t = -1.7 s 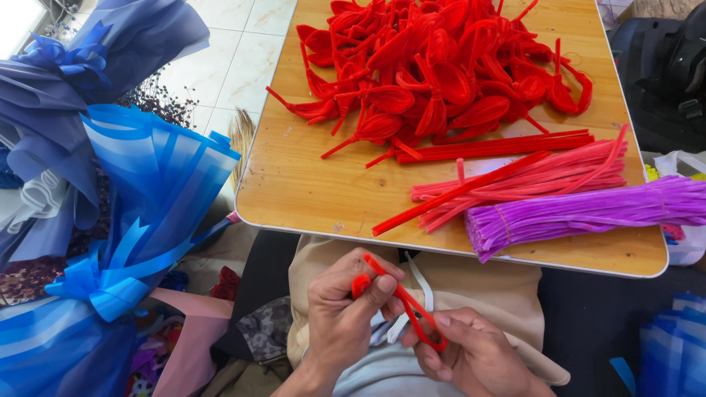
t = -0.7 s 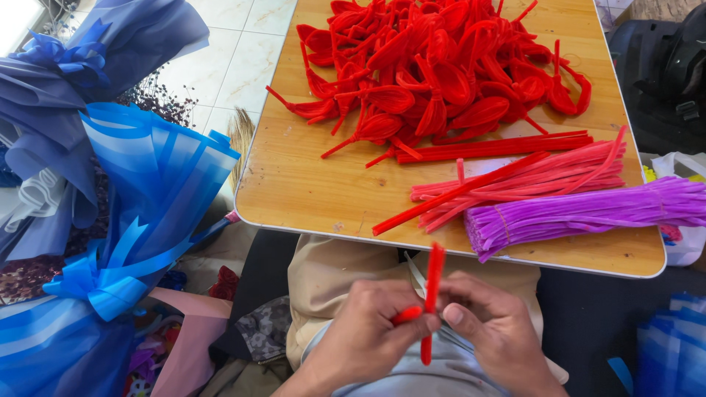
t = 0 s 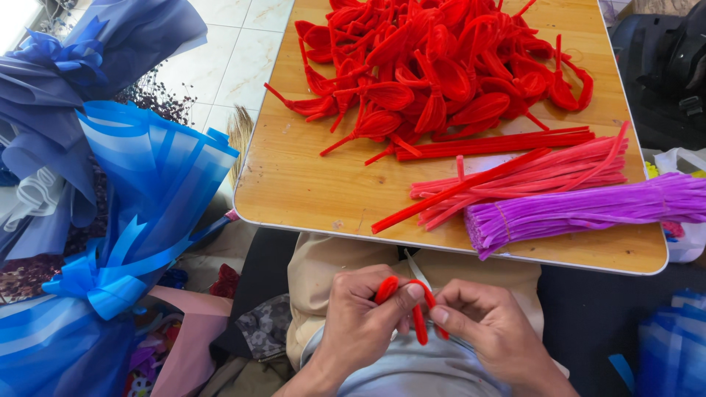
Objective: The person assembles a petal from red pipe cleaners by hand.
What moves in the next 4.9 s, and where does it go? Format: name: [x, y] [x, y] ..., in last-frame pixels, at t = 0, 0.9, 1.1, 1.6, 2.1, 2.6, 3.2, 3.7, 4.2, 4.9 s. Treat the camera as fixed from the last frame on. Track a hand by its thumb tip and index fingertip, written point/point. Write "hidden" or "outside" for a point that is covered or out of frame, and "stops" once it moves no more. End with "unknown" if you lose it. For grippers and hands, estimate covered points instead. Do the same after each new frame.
red pipe cleaner petal: [421, 309] [419, 306] [409, 280] [447, 281] [419, 298] [412, 300] [413, 298] [413, 296] [409, 286] [416, 305]
folded red pipe cleaner: [385, 290] [374, 281] [387, 289] [347, 277] hidden hidden hidden hidden hidden hidden
long red pipe cleaner: [460, 191] [460, 191] [460, 191] [460, 191] [460, 191] [460, 191] [460, 191] [479, 153] [560, 148] [420, 284]
long red pipe cleaner: [462, 186] [462, 186] [462, 186] [462, 186] [462, 186] [462, 186] [462, 187] [461, 140] [475, 153] [475, 153]
left hand: [422, 285]/[409, 321] [411, 275]/[419, 278] [433, 288]/[421, 293] [331, 259]/[379, 241] [414, 283]/[416, 258] [406, 280]/[410, 274] [400, 274]/[402, 267] [397, 271]/[398, 264] [390, 264]/[389, 254] [398, 271]/[409, 255]
right hand: [433, 310]/[435, 324] [421, 307]/[405, 318] [423, 302]/[415, 300] [448, 294]/[437, 285] [424, 314]/[416, 316] [427, 310]/[428, 312] [502, 164]/[495, 169] [557, 143]/[525, 131] [573, 177]/[572, 163] [430, 287]/[428, 300]

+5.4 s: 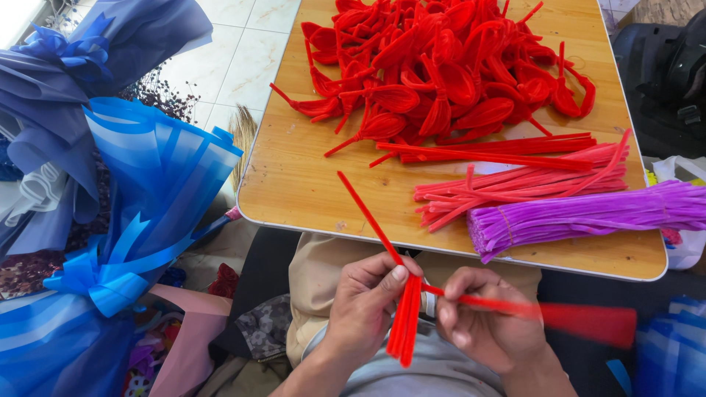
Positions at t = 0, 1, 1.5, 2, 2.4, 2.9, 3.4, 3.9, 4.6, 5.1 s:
red pipe cleaner petal: [405, 320] [435, 313] [452, 305] [441, 337] [424, 314] [415, 313] [432, 289] [412, 306] [416, 306] [418, 320]
long red pipe cleaner: [428, 288] [487, 260] [500, 257] [507, 313] [461, 273] [439, 261] [437, 246] [380, 238] [380, 243] [391, 254]
left hand: [405, 269]/[417, 274] [432, 295]/[459, 323] [450, 306]/[452, 329] [451, 328]/[446, 356] [450, 313]/[457, 325] [430, 286]/[438, 323] [431, 288]/[428, 287] [419, 276]/[411, 287] [418, 281]/[413, 293] [432, 300]/[419, 305]
right hand: [482, 294]/[450, 296] [490, 282]/[466, 290] [506, 272]/[503, 280] [467, 332]/[451, 324] [447, 306]/[455, 312] [437, 299]/[439, 302] [440, 284]/[441, 286] [465, 277]/[465, 273] [465, 296]/[450, 266] [434, 311]/[431, 315]

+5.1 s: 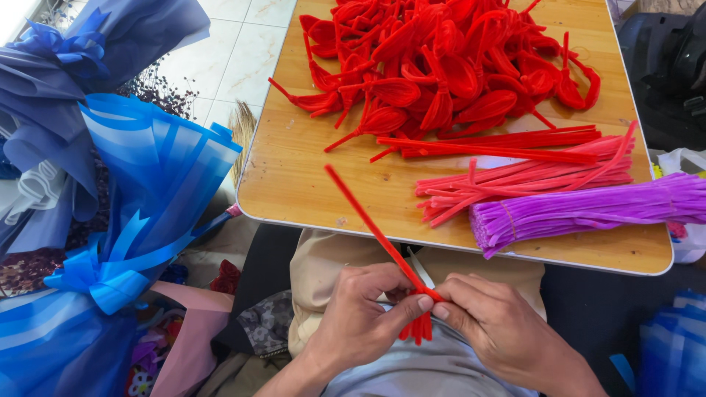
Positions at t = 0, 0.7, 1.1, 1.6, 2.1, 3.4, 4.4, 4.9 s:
red pipe cleaner petal: [419, 318] [428, 304] [441, 298] [435, 296] [428, 289] [441, 276] [432, 289] [421, 279]
long red pipe cleaner: [392, 251] [404, 232] [388, 237] [385, 243] [386, 229] [375, 244] hidden hidden
left hand: [433, 298]/[421, 302] [438, 279]/[420, 292] [439, 282]/[419, 299] [430, 294]/[427, 293] [427, 277]/[421, 284] [400, 251]/[407, 252] [434, 281]/[423, 294] [404, 262]/[413, 279]
right hand: [435, 309]/[433, 312] [435, 303]/[435, 309] [437, 301]/[466, 315] [435, 303]/[442, 324] [431, 296]/[421, 307] [445, 288]/[461, 322] [431, 304]/[438, 328] [440, 288]/[439, 313]

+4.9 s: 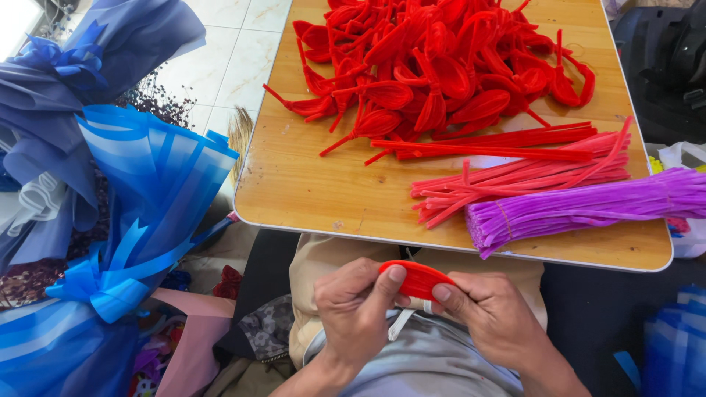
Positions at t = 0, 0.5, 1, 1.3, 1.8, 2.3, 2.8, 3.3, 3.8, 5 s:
red pipe cleaner petal: [417, 280] [409, 311] [432, 305] [422, 299] [418, 292] [420, 291] [422, 291] [423, 290] [450, 354] [422, 304]
left hand: [398, 264]/[408, 280] [417, 302]/[428, 306] [423, 308]/[413, 317] [418, 293]/[400, 313] [420, 294]/[405, 319] [422, 293]/[404, 317] [417, 308]/[397, 329] [417, 291]/[401, 311] [450, 359]/[432, 362] [415, 306]/[417, 305]
right hand: [436, 288]/[437, 314] [423, 314]/[450, 326] [423, 317]/[452, 329] [430, 313]/[421, 287] [427, 303]/[423, 294] [430, 302]/[424, 283] [432, 309]/[425, 302] [470, 335]/[477, 332] [443, 295]/[446, 305] [429, 330]/[428, 323]

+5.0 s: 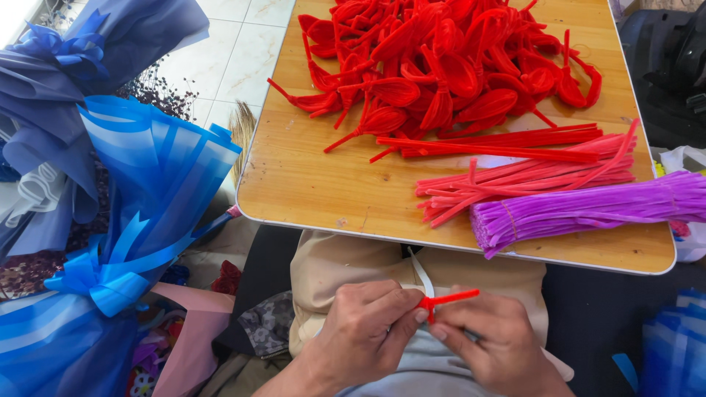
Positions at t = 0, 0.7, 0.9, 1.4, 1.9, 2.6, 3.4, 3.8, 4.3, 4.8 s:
red pipe cleaner petal: [427, 304] [440, 332] [426, 297] [432, 308] [417, 320] [427, 321] [420, 314] [401, 279] [411, 282] [415, 293]
left hand: [421, 307]/[423, 305] [439, 341]/[447, 333] [423, 300]/[423, 304] [428, 315]/[421, 321] [430, 321]/[395, 343] [430, 324]/[413, 337] [422, 315]/[424, 314] [411, 280]/[396, 251] [420, 284]/[421, 265] [420, 283]/[413, 294]
right hand: [433, 331]/[432, 324] [444, 320]/[443, 328] [436, 308]/[432, 309] [430, 292]/[438, 296] [436, 322]/[428, 307] [433, 326]/[443, 323] [433, 311]/[435, 319] [425, 309]/[416, 287] [419, 294]/[412, 306] [412, 305]/[426, 326]

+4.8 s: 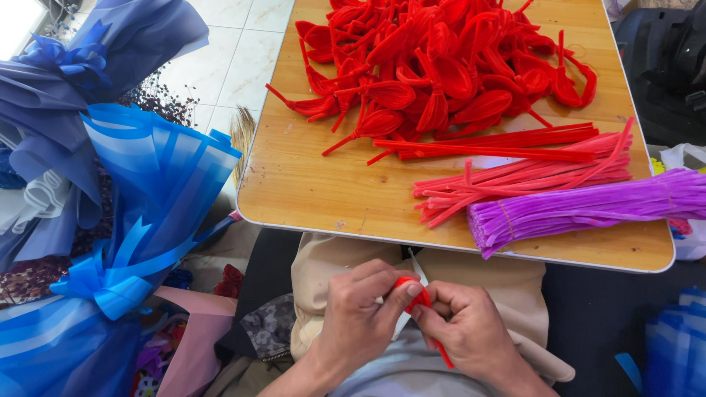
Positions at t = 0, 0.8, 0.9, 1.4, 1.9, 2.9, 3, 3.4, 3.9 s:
red pipe cleaner petal: [414, 293] [419, 287] [419, 282] [422, 296] [423, 283] [429, 292] [428, 291] [426, 294] [460, 259]
left hand: [417, 283]/[411, 293] [415, 283]/[423, 280] [420, 282]/[401, 303] [411, 320]/[441, 285] [417, 285]/[429, 268] [408, 321]/[385, 332] [407, 319]/[384, 332] [398, 319]/[379, 335] [394, 284]/[396, 308]
right hand: [410, 305]/[425, 326] [428, 289]/[416, 311] [432, 289]/[425, 319] [422, 310]/[419, 319] [424, 296]/[434, 314] [424, 278]/[423, 292] [428, 275]/[427, 291] [453, 272]/[469, 300] [480, 245]/[468, 231]

